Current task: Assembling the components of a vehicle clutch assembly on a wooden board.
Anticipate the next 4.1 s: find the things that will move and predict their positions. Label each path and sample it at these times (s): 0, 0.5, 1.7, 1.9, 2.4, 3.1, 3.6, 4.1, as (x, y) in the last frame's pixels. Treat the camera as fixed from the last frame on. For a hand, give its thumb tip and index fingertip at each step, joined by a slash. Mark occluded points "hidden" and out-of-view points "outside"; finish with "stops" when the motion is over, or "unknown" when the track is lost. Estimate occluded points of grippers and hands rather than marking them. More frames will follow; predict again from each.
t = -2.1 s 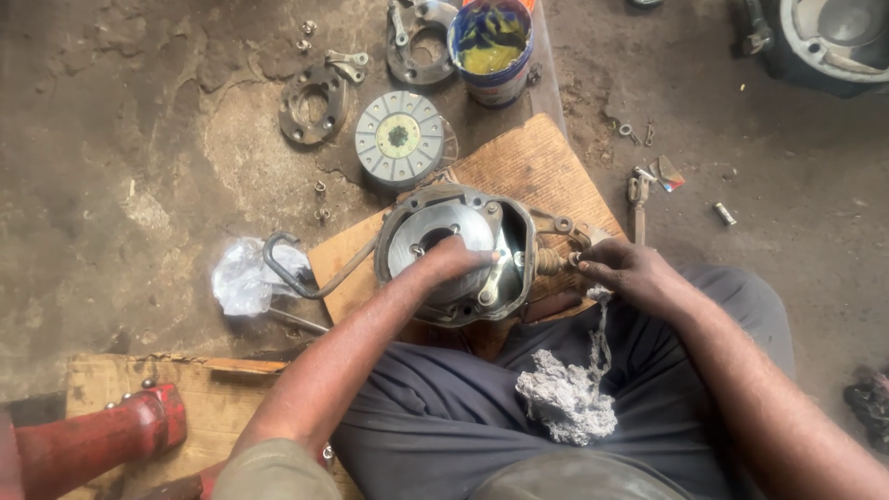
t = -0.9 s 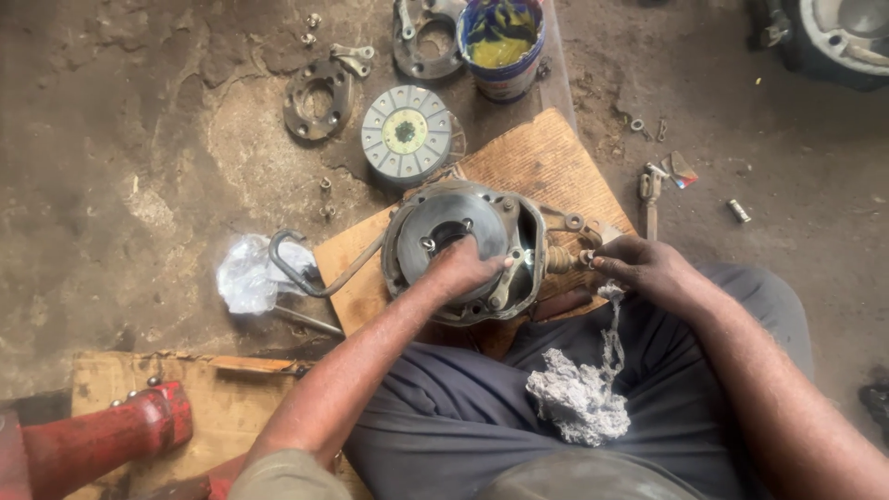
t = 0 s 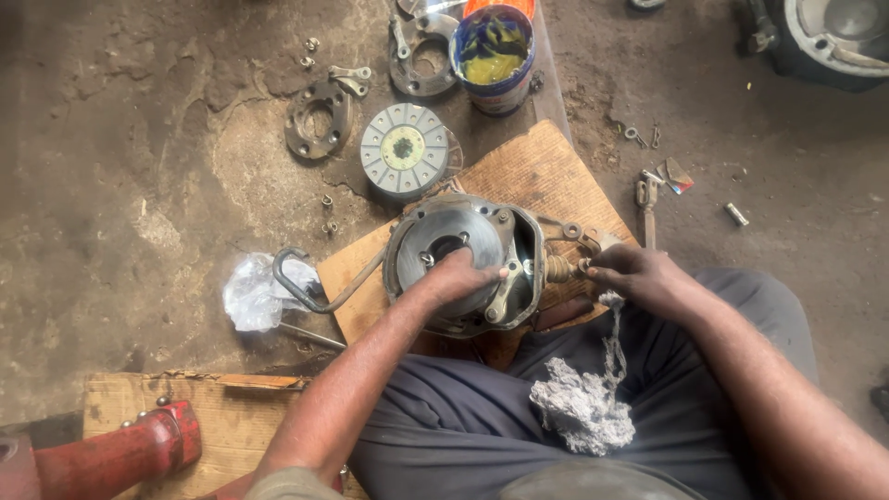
left hand: (506, 269)/(472, 259) (506, 259)/(475, 261) (502, 270)/(473, 250) (405, 187)/(386, 154) (448, 239)/(415, 176) (441, 228)/(419, 169) (439, 231)/(419, 170) (451, 239)/(430, 170)
right hand: (593, 272)/(594, 267) (530, 284)/(534, 253) (547, 277)/(548, 254) (560, 262)/(562, 236) (455, 284)/(463, 258) (467, 277)/(472, 263) (471, 275)/(477, 263) (460, 315)/(477, 276)

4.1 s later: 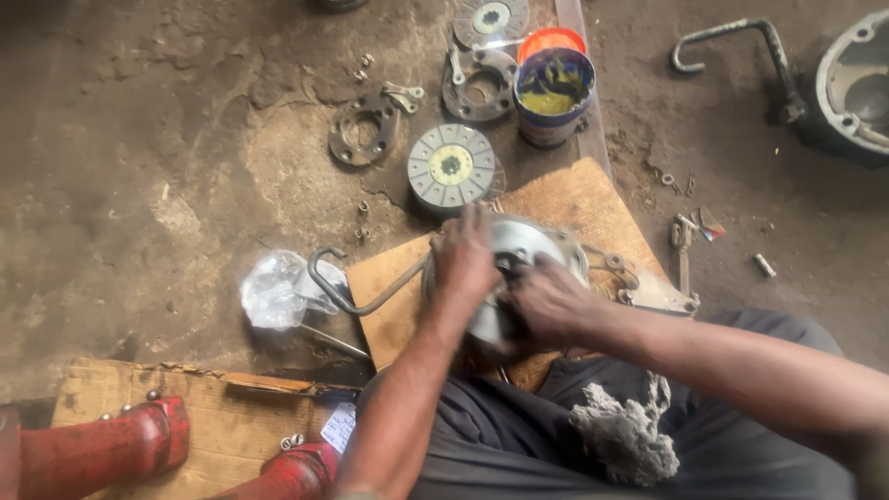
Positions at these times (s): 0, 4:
shiny steel ring plate with linkage: (511, 274) outside
left hand: (492, 270)/(483, 201) (517, 222)/(519, 209)
right hand: (506, 345)/(522, 308) (841, 448)/(876, 411)

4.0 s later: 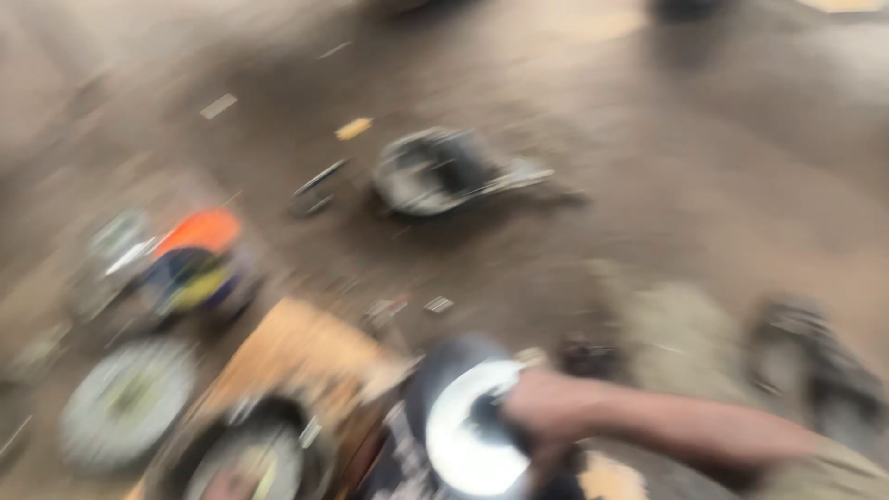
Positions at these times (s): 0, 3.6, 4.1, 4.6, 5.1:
shiny steel ring plate with linkage: (493, 428) (389, 411) (401, 400) (417, 413) (457, 400)
right hand: (516, 488)/(518, 444) (404, 427)/(408, 438) (400, 383)/(386, 389) (367, 448)/(378, 431) (488, 465)/(490, 419)

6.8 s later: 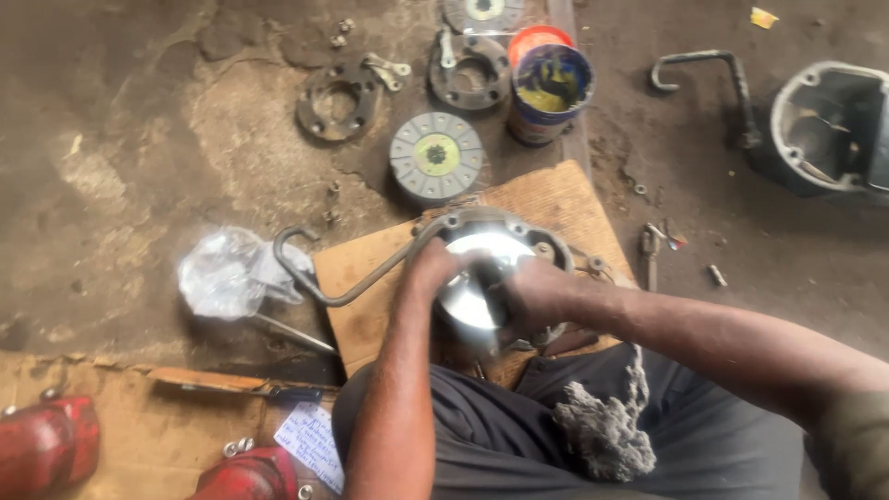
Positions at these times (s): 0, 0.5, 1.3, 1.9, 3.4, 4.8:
shiny steel ring plate with linkage: (488, 283) (486, 281) (484, 269) (474, 267) (467, 271) (468, 261)
left hand: (488, 255)/(452, 245) (479, 278)/(451, 264) (504, 253)/(487, 246) (517, 236)/(487, 257) (514, 264)/(496, 270) (530, 270)/(490, 263)
right hand: (502, 342)/(505, 314) (504, 346)/(506, 313) (676, 272)/(677, 256) (661, 287)/(667, 271) (551, 329)/(542, 328) (569, 285)/(561, 257)

